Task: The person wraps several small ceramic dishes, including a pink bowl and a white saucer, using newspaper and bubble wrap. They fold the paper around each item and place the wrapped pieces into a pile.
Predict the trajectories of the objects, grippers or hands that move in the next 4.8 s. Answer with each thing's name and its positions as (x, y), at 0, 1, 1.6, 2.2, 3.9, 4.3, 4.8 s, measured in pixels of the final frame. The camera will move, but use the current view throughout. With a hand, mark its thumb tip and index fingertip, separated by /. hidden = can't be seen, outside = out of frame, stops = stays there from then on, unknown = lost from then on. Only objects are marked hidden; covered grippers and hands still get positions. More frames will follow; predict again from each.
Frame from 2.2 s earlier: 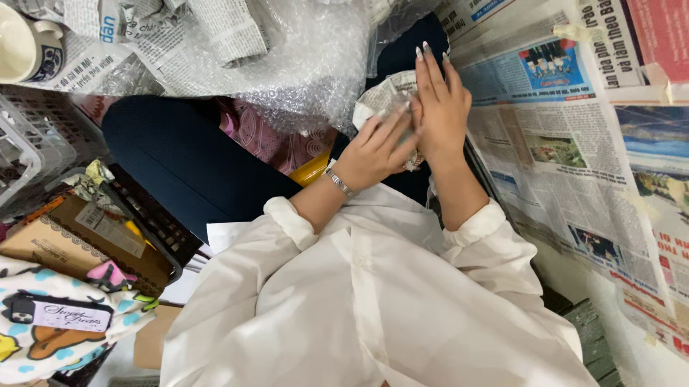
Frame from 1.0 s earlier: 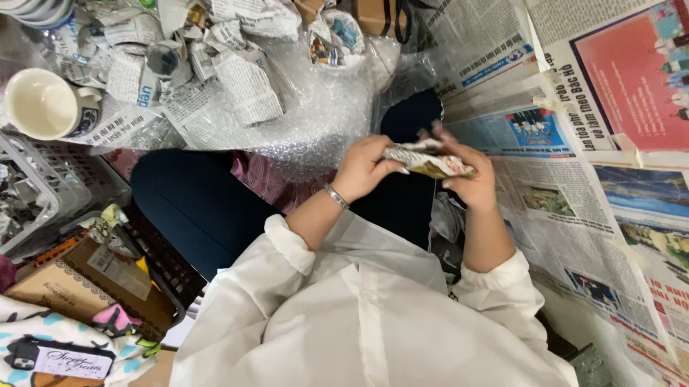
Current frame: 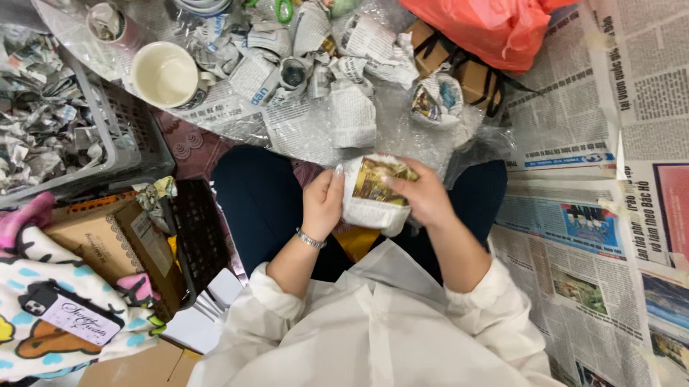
newspaper-wrapped dish with yellow picture: (376, 193) outside outside outside outside hidden hidden
small white cup with pink flower: hidden hidden hidden hidden hidden (361, 74) (376, 66)
newspaper sheet with blue lettering: hidden hidden hidden hidden hidden (353, 105) (366, 95)
left hand: (340, 172)/(344, 181) (248, 59)/(241, 42) (249, 54)/(235, 33) (273, 84)/(227, 40) (220, 13)/outside (372, 126)/(351, 86) (350, 113)/(349, 104)
right hand: (388, 180)/(386, 159) outside outside (351, 24)/outside (405, 91)/(400, 74) (368, 130)/(395, 75) (371, 122)/(385, 79)

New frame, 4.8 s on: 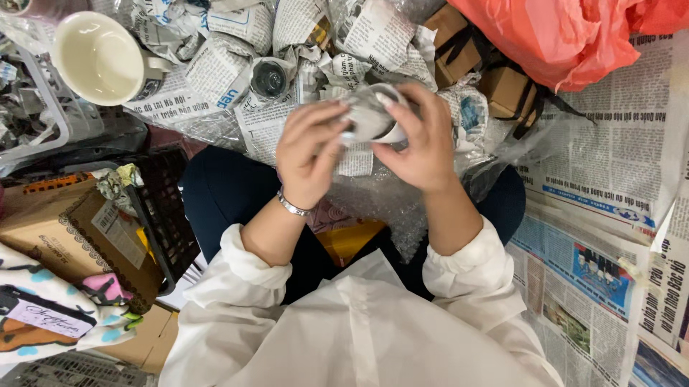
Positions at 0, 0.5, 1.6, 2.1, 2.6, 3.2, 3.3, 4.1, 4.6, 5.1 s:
small white cup with pink flower: (382, 114) (393, 92) (393, 92) (393, 92) hidden hidden hidden hidden hidden hidden
newspaper sheet with blue lettering: (364, 116) (333, 122) (348, 121) (341, 115) (365, 87) (374, 106) (377, 106) (378, 106) (408, 83) (405, 110)
left hand: (343, 141)/(341, 130) (293, 106)/(299, 107) (348, 146)/(317, 101) (359, 143)/(322, 89) (338, 129)/(321, 98) (347, 157)/(374, 152) (352, 160)/(375, 158) (355, 160)/(376, 154) (320, 118)/(331, 95) (357, 169)/(357, 164)
right hand: (368, 143)/(392, 102) (370, 156)/(396, 97) (367, 148)/(370, 107) (385, 155)/(359, 123) (414, 119)/(436, 81) (450, 121)/(433, 86) (424, 128)/(429, 82) (425, 128)/(466, 75) (452, 100)/(473, 76) (463, 118)/(461, 106)

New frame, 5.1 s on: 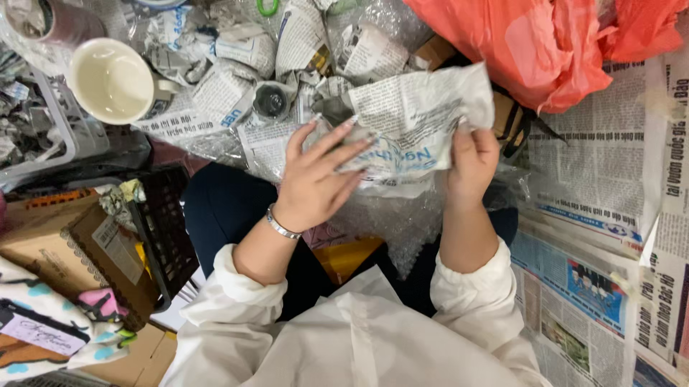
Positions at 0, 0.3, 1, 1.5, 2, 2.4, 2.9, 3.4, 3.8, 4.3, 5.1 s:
small white cup with pink flower: hidden hidden (446, 152) outside (457, 306) (474, 316) (473, 320) (476, 317) (480, 309) (487, 318) (465, 329)
newspaper sheet with blue lettering: (407, 124) (311, 121) (305, 147) (533, 296) (471, 268) (468, 262) (472, 268) (466, 263) (472, 268) (478, 275) (491, 286)
left hand: (362, 178)/(361, 173) (258, 158)/(202, 120) (245, 155)/(201, 122) (491, 290)/(514, 258) (438, 210)/(454, 203) (428, 340)/(464, 327) (406, 315)/(454, 278) (444, 336)/(480, 332) (446, 328)/(486, 309) (449, 328)/(488, 302) (415, 339)/(446, 342)
right hand: (463, 133)/(461, 121) (415, 157)/(415, 149) (428, 177)/(450, 174) (606, 377)/(616, 332) (444, 318)/(453, 311) (452, 325)/(469, 300) (465, 338)/(468, 321) (456, 317)/(465, 299) (460, 324)/(484, 300) (486, 324)/(494, 321) (481, 338)/(483, 337)

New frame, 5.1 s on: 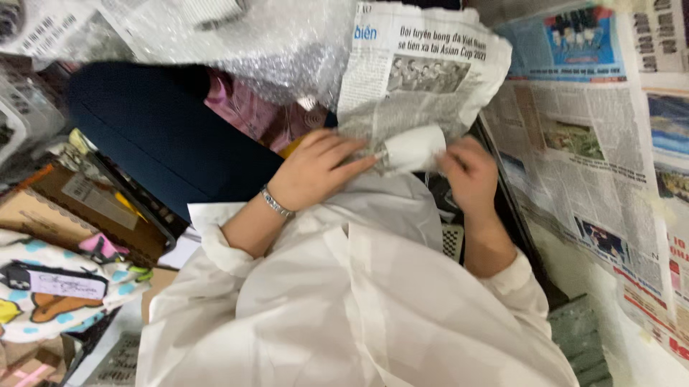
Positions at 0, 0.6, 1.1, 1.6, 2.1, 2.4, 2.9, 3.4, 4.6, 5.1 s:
small white cup with pink flower: (412, 148) (412, 155) (418, 147) (432, 139) (418, 160) (406, 148) (376, 104) (410, 62) (263, 92) (283, 88)
newspaper sheet with blue lettering: (420, 84) (418, 92) (416, 96) (437, 93) (408, 125) (406, 119) (367, 99) (410, 62) (264, 89) (276, 77)
left hand: (352, 172)/(378, 158) (359, 176)/(359, 171) (409, 214)/(432, 194) (428, 152)/(446, 127) (413, 184)/(411, 140) (404, 168)/(390, 127) (368, 166)/(373, 131) (413, 108)/(410, 45) (302, 119)/(259, 65) (296, 106)/(247, 63)
right hand: (440, 157)/(445, 157) (439, 165)/(435, 164) (448, 149)/(441, 150) (462, 128)/(462, 130) (406, 186)/(420, 160) (387, 173)/(409, 136) (389, 68)/(400, 23) outside (257, 86)/(247, 49) (256, 140)/(246, 115)

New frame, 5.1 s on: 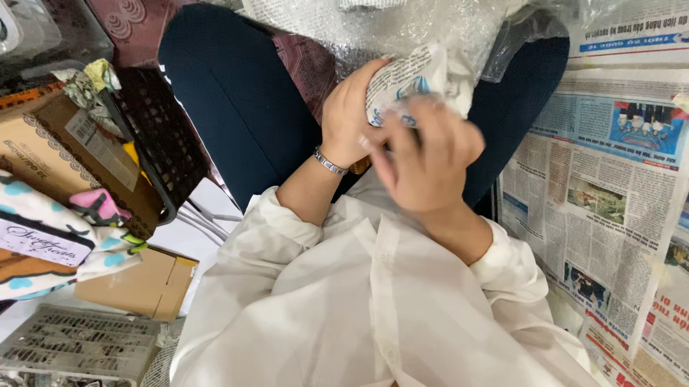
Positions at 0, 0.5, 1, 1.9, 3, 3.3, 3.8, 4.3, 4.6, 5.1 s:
small white cup with pink flower: (401, 95) (397, 113) (395, 107) (395, 116) (415, 133) (488, 140) (488, 157) (493, 154) (491, 156) (501, 153)
newspaper sheet with blue lettering: (415, 86) (397, 110) (395, 105) (395, 113) (415, 133) (485, 138) (486, 157) (491, 153) (489, 156) (502, 151)
left hand: (399, 115)/(381, 60) (399, 118)/(395, 75) (405, 133)/(389, 73) (402, 149)/(409, 104) (406, 125)/(422, 100) (453, 169)/(465, 125) (506, 177)/(527, 144) (492, 193)/(520, 144) (476, 196)/(511, 151) (514, 155)/(524, 148)
right hand: (373, 142)/(394, 119) (377, 141)/(395, 122) (378, 144)/(408, 121) (381, 123)/(411, 129) (417, 157)/(432, 93) (454, 153)/(509, 124) (464, 167)/(513, 126) (503, 168)/(513, 129) (499, 168)/(503, 153) (473, 184)/(530, 154)

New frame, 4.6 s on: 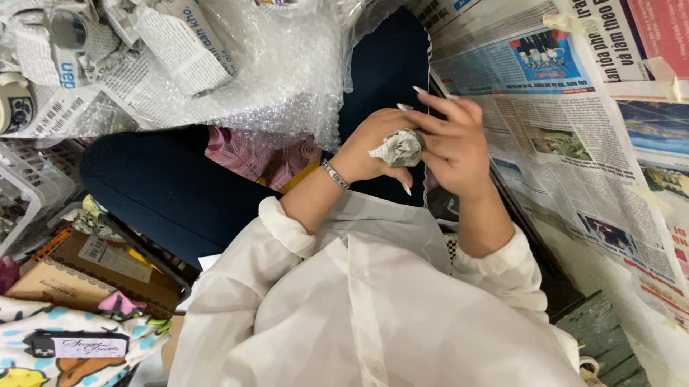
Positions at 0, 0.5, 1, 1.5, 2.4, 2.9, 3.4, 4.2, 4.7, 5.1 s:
small white cup with pink flower: (402, 148) (405, 142) (399, 155) (404, 154) (394, 148) (405, 134) (413, 127) (407, 137) (303, 152) (244, 140)
newspaper sheet with blue lettering: (399, 148) (405, 140) (399, 157) (404, 156) (390, 148) (405, 132) (412, 127) (406, 137) (303, 152) (244, 140)
left hand: (410, 190)/(421, 133) (415, 139)/(427, 127) (410, 138)/(400, 69) (412, 142)/(400, 63) (349, 101)/(360, 58) (406, 174)/(388, 127) (414, 133)/(404, 104) (419, 149)/(403, 108) (344, 185)/(314, 170) (259, 154)/(219, 138)
right hand: (412, 157)/(408, 142) (398, 182)/(435, 130) (372, 173)/(377, 141) (380, 171)/(385, 134) (382, 155)/(387, 143) (396, 126)/(398, 116) (416, 112)/(414, 114) (408, 118)/(409, 120) (315, 109)/(306, 114) (260, 98)/(239, 97)

